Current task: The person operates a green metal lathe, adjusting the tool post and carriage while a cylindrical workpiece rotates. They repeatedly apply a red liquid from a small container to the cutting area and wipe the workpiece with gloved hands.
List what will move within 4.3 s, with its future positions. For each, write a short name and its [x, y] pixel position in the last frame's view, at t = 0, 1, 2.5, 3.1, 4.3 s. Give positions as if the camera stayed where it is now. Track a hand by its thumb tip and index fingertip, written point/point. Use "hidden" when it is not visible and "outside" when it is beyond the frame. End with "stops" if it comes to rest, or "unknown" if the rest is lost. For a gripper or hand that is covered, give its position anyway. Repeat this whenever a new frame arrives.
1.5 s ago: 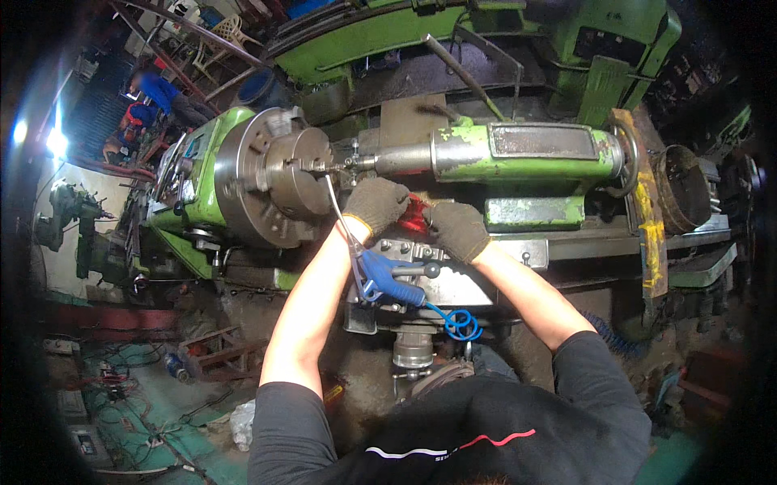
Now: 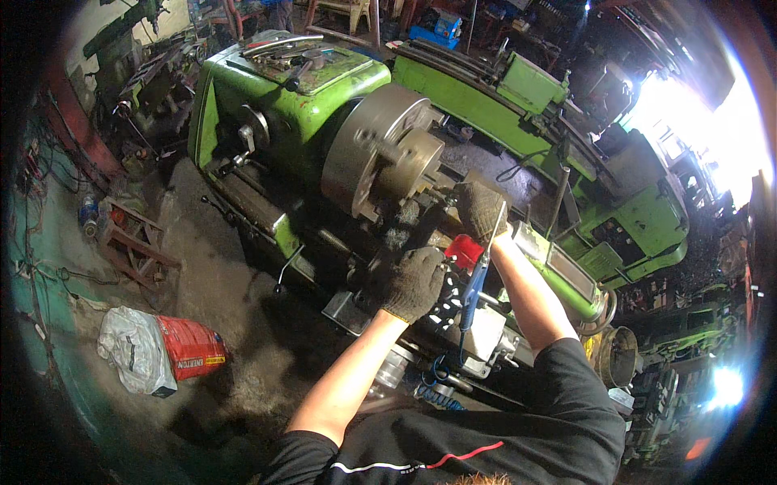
thin red-handled brush: [444, 194] [441, 188] [450, 177] [442, 190] [453, 184]
right hand: [458, 199]/[464, 198] [456, 195]/[459, 195] [463, 184]/[469, 180] [450, 212]/[456, 197] [461, 174]/[464, 172]

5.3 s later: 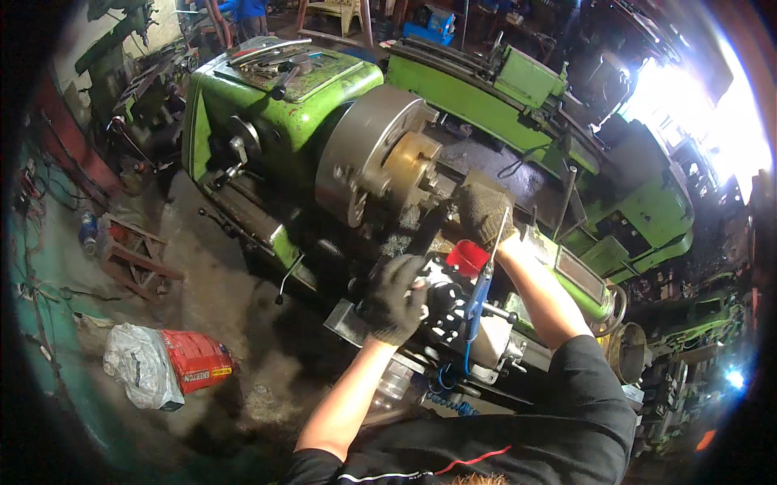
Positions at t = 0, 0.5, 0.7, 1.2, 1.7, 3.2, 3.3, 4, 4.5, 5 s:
thin red-handled brush: [447, 200] [445, 184] [451, 203] [444, 186] [447, 202] [447, 191] [449, 191] [525, 255] [470, 245] [509, 256]
bent metal lathe control lever with black knob: [288, 278] [288, 275] [287, 278] [285, 252] [284, 255] [291, 279] stops
left hand: [418, 278]/[414, 260] [292, 293]/[277, 293] [291, 290]/[285, 294] [284, 243]/[291, 254] [281, 242]/[290, 247] [298, 311]/[285, 299] [297, 312]/[284, 299] [279, 373]/[271, 367] [283, 369]/[275, 361] [302, 297]/[288, 297]
right hand: [450, 220]/[460, 199] [448, 214]/[463, 196] [444, 219]/[459, 206] [453, 206]/[464, 190] [446, 221]/[459, 204] [465, 204]/[464, 193] [464, 200]/[463, 190] [541, 265]/[543, 258] [477, 263]/[478, 260] [532, 259]/[535, 256]

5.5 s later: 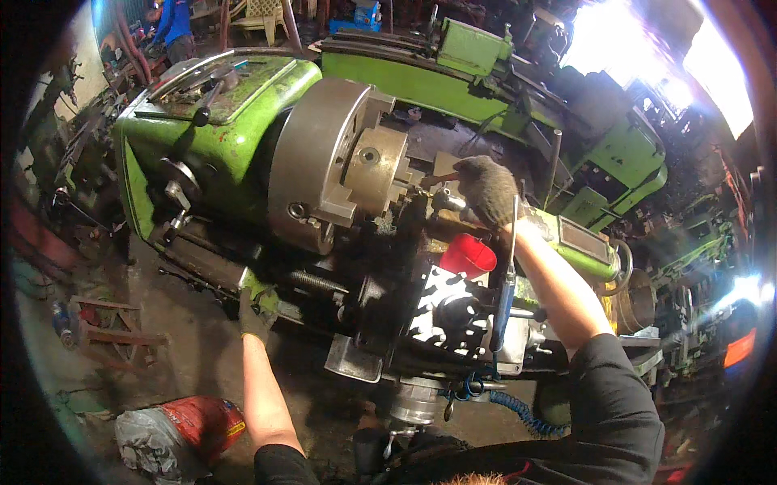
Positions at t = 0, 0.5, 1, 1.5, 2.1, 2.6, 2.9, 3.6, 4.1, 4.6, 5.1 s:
small red plastic cup: [467, 256] [467, 256] [467, 256] [467, 256] [467, 256] [467, 256] [467, 256] [467, 256] [467, 256] [465, 265] [479, 268]
thin red-handled brush: [442, 178] [430, 190] hidden hidden hidden [441, 173] [439, 173] [435, 173] [545, 241] [490, 259] [483, 264]
left hand: [245, 290]/[256, 291] [253, 293]/[261, 293] [254, 292]/[262, 290] [260, 295]/[257, 285] [257, 296]/[258, 290] [256, 299]/[257, 295] [253, 297]/[256, 293] [252, 296]/[254, 290] [325, 295]/[321, 286] [454, 244]/[445, 239] [470, 254]/[458, 250]
right hand: [464, 178]/[462, 171] [447, 199]/[454, 184] [437, 218]/[439, 209] [434, 204]/[442, 192] [445, 167]/[448, 168] [460, 154]/[462, 153] [459, 164]/[452, 157] [461, 162]/[448, 156] [569, 243]/[566, 237] [498, 275]/[497, 261] [491, 283]/[490, 273]

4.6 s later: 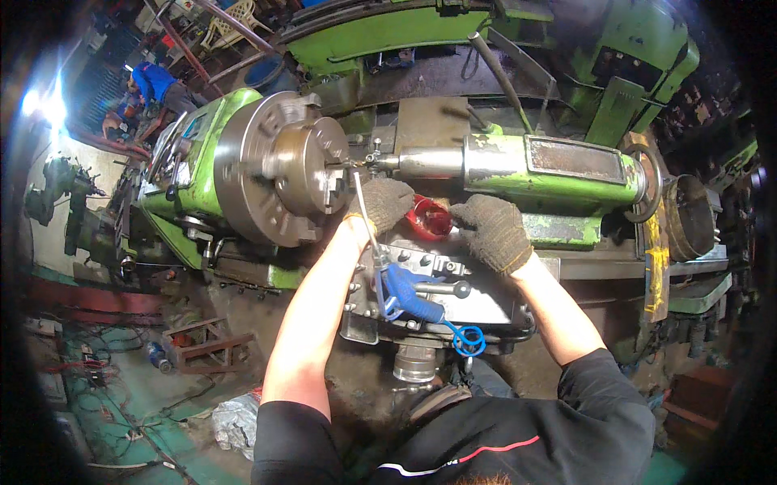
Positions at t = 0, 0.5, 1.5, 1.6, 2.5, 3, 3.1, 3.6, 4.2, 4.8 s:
small red plastic cup: [429, 219] [437, 222] [453, 231] [452, 230] [417, 226] stops
thin red-handled brush: [444, 211] [445, 216] [465, 230] [463, 229] [454, 155] [361, 146] [360, 148] [354, 138] hidden hidden
left hand: [412, 201]/[409, 195] [427, 208]/[419, 205] [441, 213]/[429, 211] [442, 213]/[429, 211] [356, 242]/[347, 231] [371, 414]/[368, 414] [383, 427]/[379, 427] [389, 432]/[383, 431] [387, 424]/[384, 421] [383, 418]/[381, 415]
right hand: [458, 227]/[454, 211] [460, 235]/[457, 223] [472, 245]/[473, 238] [470, 245]/[472, 239] [483, 156]/[477, 140] [373, 129]/[377, 121] [371, 131]/[374, 122] [371, 121]/[375, 110] [477, 190]/[488, 175] [436, 234]/[447, 221]

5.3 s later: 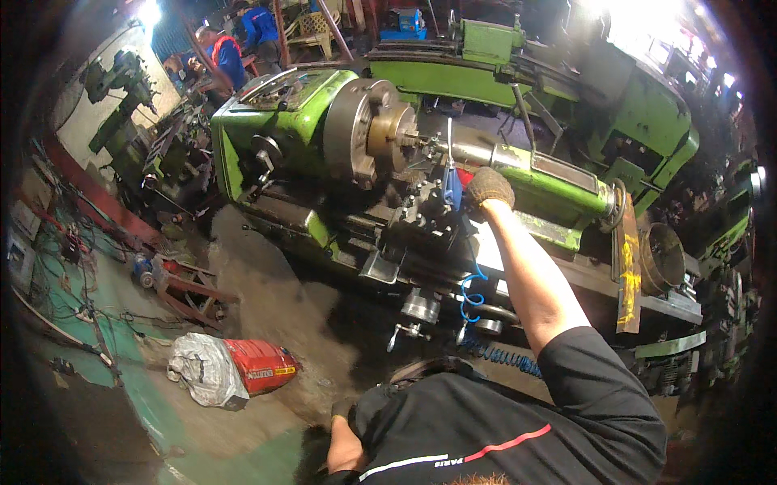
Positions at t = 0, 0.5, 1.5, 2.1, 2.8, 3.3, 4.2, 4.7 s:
left hand: [359, 397]/[357, 402] [356, 407]/[355, 404] [354, 384]/[351, 383] [348, 396]/[346, 393] [347, 390]/[346, 382] [342, 389]/[339, 393] stops
right hand: [470, 188]/[476, 186] [454, 181]/[455, 175] [476, 179]/[481, 180] stops

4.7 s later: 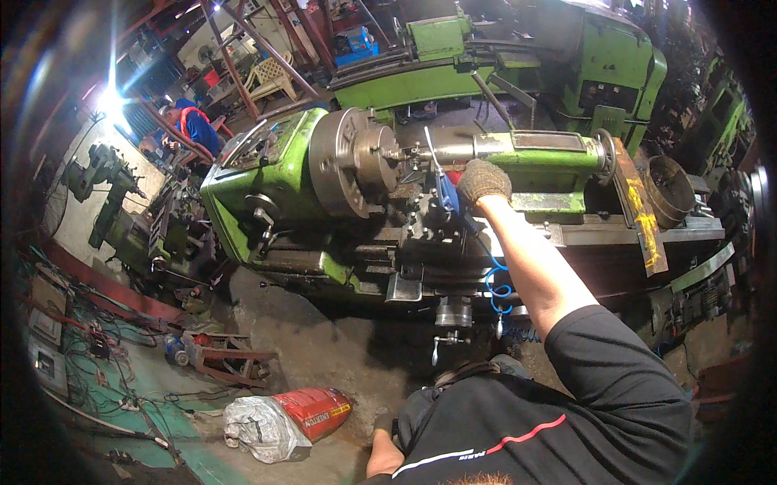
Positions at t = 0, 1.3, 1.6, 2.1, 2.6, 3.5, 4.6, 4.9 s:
left hand: [401, 412]/[397, 414] [398, 417]/[398, 415] [403, 424]/[402, 423] [410, 427]/[412, 428] [404, 391]/[404, 392] [394, 370]/[392, 369] [370, 325]/[377, 324] [350, 282]/[352, 280]
right hand: [466, 178]/[472, 176] [470, 180]/[475, 181] [468, 170]/[472, 172] [568, 327]/[570, 324] [580, 385]/[583, 388] [538, 414]/[540, 415] [576, 396]/[575, 402] [558, 404]/[561, 410]

